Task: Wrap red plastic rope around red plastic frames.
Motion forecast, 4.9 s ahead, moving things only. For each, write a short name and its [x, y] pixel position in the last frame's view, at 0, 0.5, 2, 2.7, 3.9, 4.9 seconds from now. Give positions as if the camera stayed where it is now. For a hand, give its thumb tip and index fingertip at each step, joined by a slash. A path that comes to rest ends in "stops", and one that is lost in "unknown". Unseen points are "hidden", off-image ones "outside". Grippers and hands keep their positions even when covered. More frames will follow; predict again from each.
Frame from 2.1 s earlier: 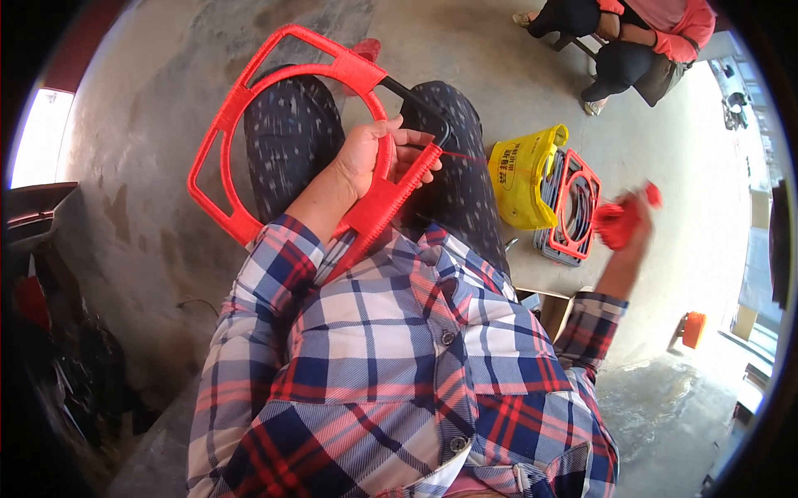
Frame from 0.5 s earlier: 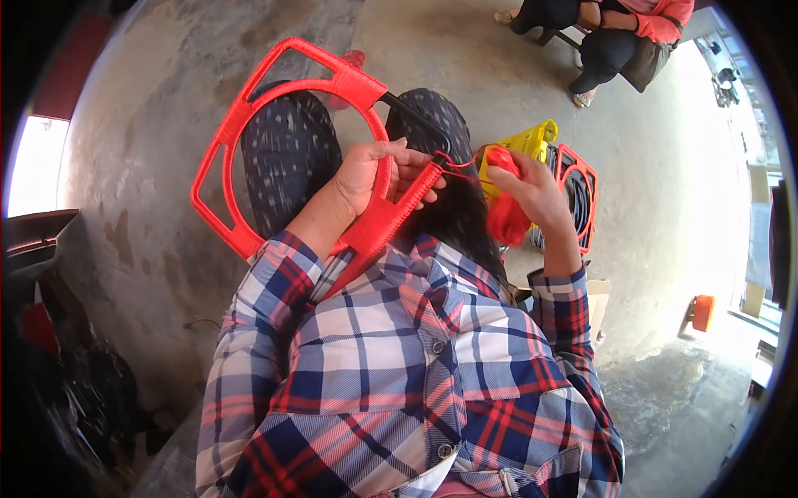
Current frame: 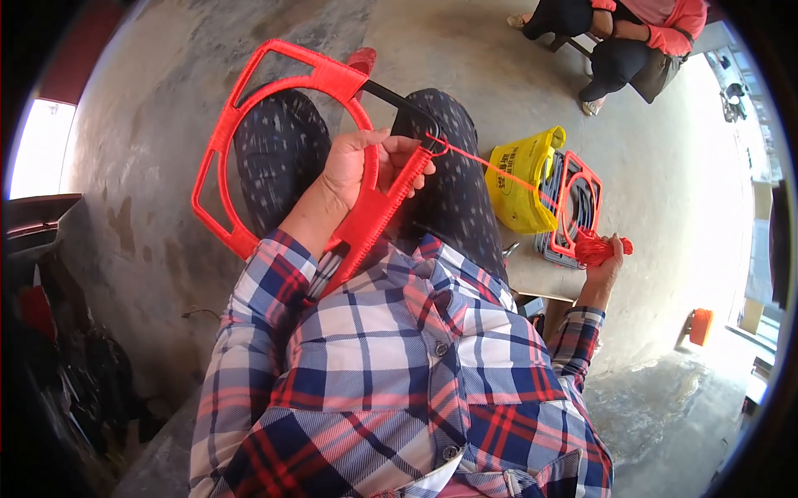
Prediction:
red rope-wrapped frame: [305, 164] [317, 164] [320, 157] [313, 160] [320, 155] [321, 155]
bundle of red plastic rope: [598, 248] [497, 207] [436, 144] [480, 196] [440, 163] [556, 189]
left hand: [382, 124]/[426, 147] [390, 132]/[436, 143] [382, 134]/[417, 129] [405, 150]/[440, 161] [396, 130]/[429, 135] [417, 149]/[443, 166]
right hand: [612, 235]/[609, 237] [475, 205]/[488, 205] [473, 169]/[475, 149] [465, 193]/[465, 172] [463, 169]/[462, 118] [570, 186]/[561, 177]

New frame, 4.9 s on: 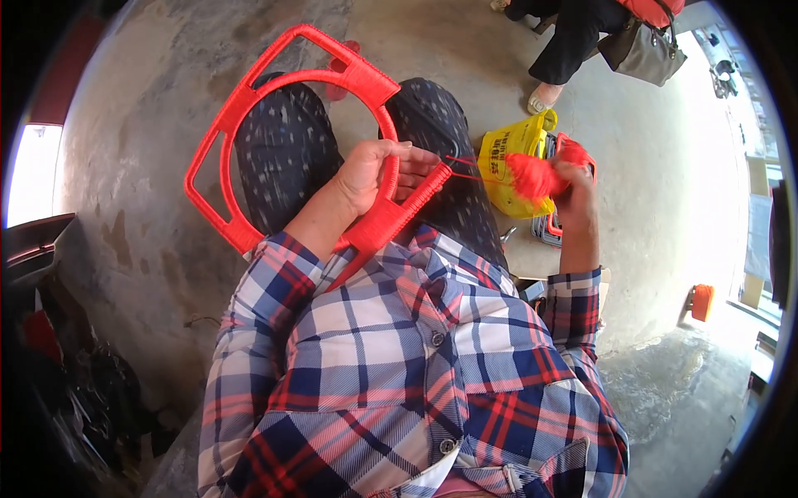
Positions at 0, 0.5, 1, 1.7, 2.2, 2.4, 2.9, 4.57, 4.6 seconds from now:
bundle of red plastic rope: [546, 172] [569, 192] [479, 199] [521, 164] [421, 122] [402, 106] [466, 144] [497, 224] [478, 229]
left hand: [406, 142]/[433, 157] [383, 127]/[436, 145] [375, 125]/[429, 141] [375, 130]/[418, 140] [356, 126]/[389, 120] [371, 128]/[410, 130] [373, 136]/[413, 131] [388, 129]/[425, 145] [387, 128]/[426, 143]
right hand: [561, 168]/[551, 160] [577, 172]/[571, 161] [460, 191]/[451, 178] [515, 145]/[515, 127] [425, 137]/[419, 94] [463, 139]/[482, 100] [492, 163]/[488, 140] [523, 219]/[514, 193] [472, 235]/[465, 202]

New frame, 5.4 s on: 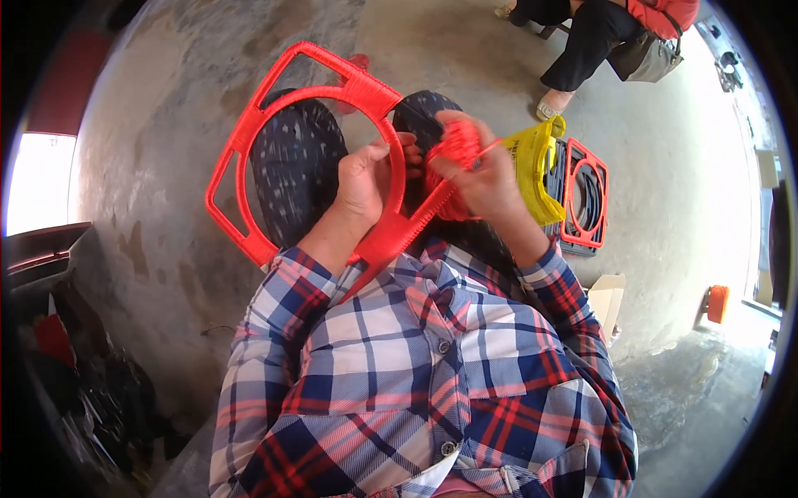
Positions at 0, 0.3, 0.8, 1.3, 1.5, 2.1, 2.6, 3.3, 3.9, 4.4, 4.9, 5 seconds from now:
red rope-wrapped frame: [325, 168] [321, 173] [325, 174] [317, 182] [321, 183] [312, 182] [315, 178] stops
bundle of red plastic rope: [455, 164] [468, 189] [528, 208] [495, 210] [484, 212] [521, 214] [505, 142] [394, 138] [445, 162] [468, 153] [494, 157] [525, 151]
left hand: [385, 146]/[413, 135] [389, 152]/[415, 153] [411, 164]/[449, 179] [381, 159]/[432, 171] [373, 160]/[427, 160] [371, 150]/[420, 155] [384, 151]/[417, 156] [371, 152]/[408, 143] [376, 157]/[411, 147] stops
right hand: [434, 159]/[443, 128] [482, 205]/[483, 190] [525, 199]/[521, 188] [481, 203]/[472, 168] [468, 205]/[472, 199] [512, 201]/[514, 196] [502, 144]/[504, 117] [463, 170]/[461, 142] [486, 161]/[480, 153] [499, 134]/[480, 124] [503, 152]/[495, 121] [552, 141]/[542, 104]

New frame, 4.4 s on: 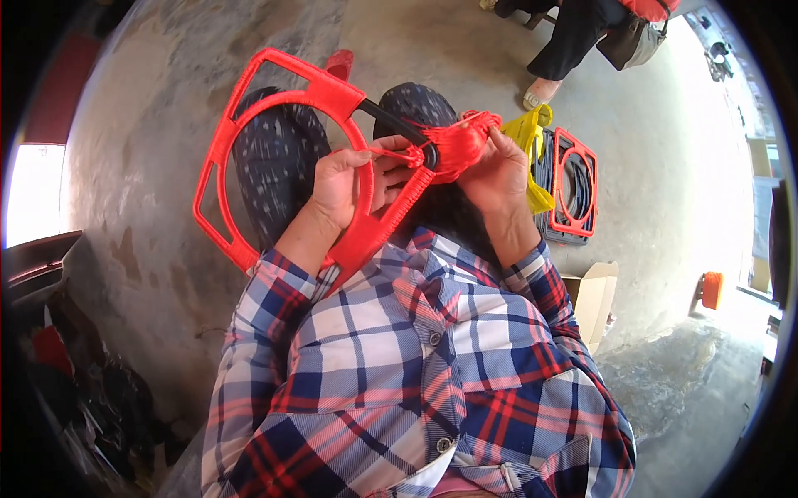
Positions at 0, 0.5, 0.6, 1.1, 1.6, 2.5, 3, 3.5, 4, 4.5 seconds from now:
bundle of red plastic rope: [456, 144] [484, 147] [515, 140] [603, 190] [485, 196] [483, 232] [421, 175] [490, 110] [487, 184] [577, 162]
left hand: [364, 151]/[407, 140] [365, 149]/[403, 140] [364, 146]/[401, 139] [380, 162]/[424, 166] [378, 162]/[418, 157] [375, 136]/[417, 149] [358, 137]/[392, 137] [370, 147]/[402, 148] [385, 158]/[425, 177] [373, 151]/[421, 167]
right hand: [488, 124]/[468, 115] [493, 142]/[484, 111] [543, 129]/[531, 91] [654, 158]/[644, 150] [468, 181]/[470, 166] [484, 244]/[470, 201] [423, 161]/[430, 111] [485, 104]/[497, 82] [503, 182]/[498, 156] [602, 158]/[605, 145]

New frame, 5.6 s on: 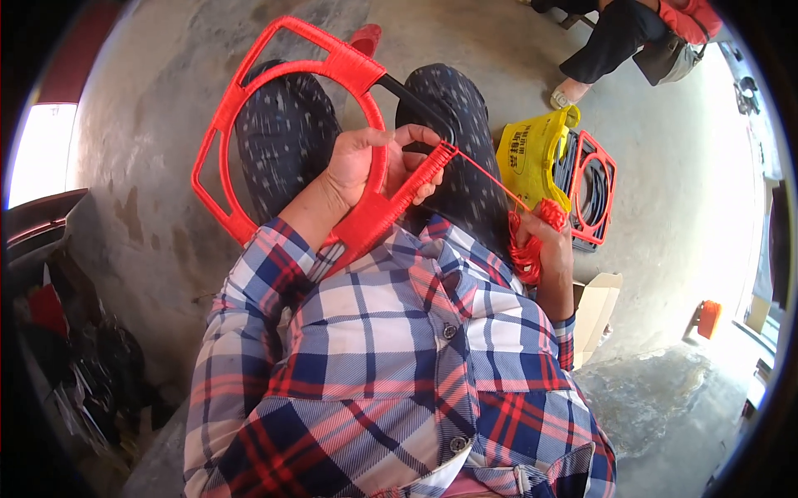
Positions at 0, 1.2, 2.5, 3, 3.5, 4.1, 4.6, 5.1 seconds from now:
bundle of red plastic rope: [535, 239] [429, 127] [532, 145] [526, 193] [556, 188] [448, 178] [454, 131] [589, 197]
left hand: [385, 131]/[439, 143] [378, 116]/[407, 109] [382, 119]/[423, 127] [408, 141]/[444, 158] [409, 130]/[434, 154] [407, 135]/[432, 133] [376, 113]/[408, 111] [399, 131]/[427, 140]
right hand: [528, 215]/[529, 224] [448, 143]/[437, 125] [572, 168]/[572, 145] [519, 173]/[519, 162] [552, 167]/[547, 163] [457, 175]/[461, 118] [454, 129]/[450, 103] [593, 181]/[586, 170]

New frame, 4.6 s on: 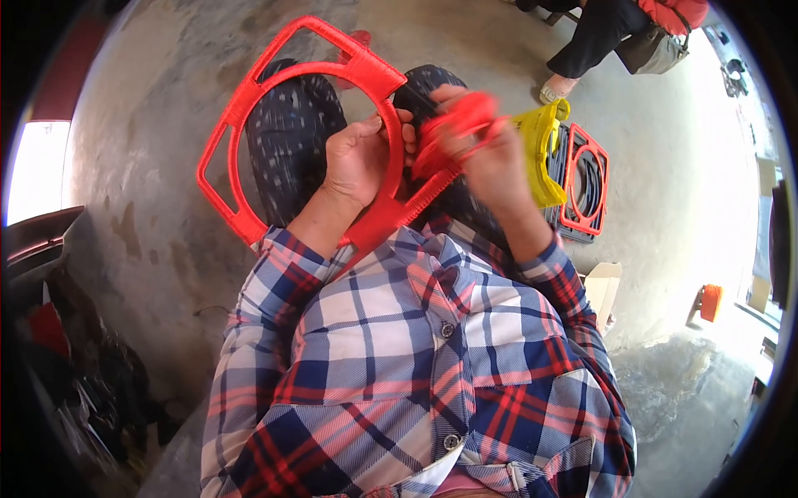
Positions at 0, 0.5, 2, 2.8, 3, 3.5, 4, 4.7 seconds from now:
red rope-wrapped frame: [320, 144] [319, 146] [326, 149] [300, 138] [306, 135] [319, 127] [355, 97] [415, 93]
bundle of red plastic rope: [451, 132] [585, 187] [488, 192] [537, 217] [516, 219] [491, 206] [494, 205] [504, 209]
left hand: [375, 118]/[405, 115] [397, 135]/[425, 142] [397, 145]/[452, 156] [373, 98]/[419, 104] [384, 102]/[427, 111] [413, 119]/[448, 133] [477, 174]/[476, 177] [448, 92]/[444, 104]
right hand: [451, 129]/[446, 105] [587, 171]/[580, 162] [471, 167]/[471, 166] [537, 189]/[532, 191] [505, 199]/[516, 197] [474, 198]/[485, 182] [483, 190]/[485, 180] [510, 203]/[505, 193]

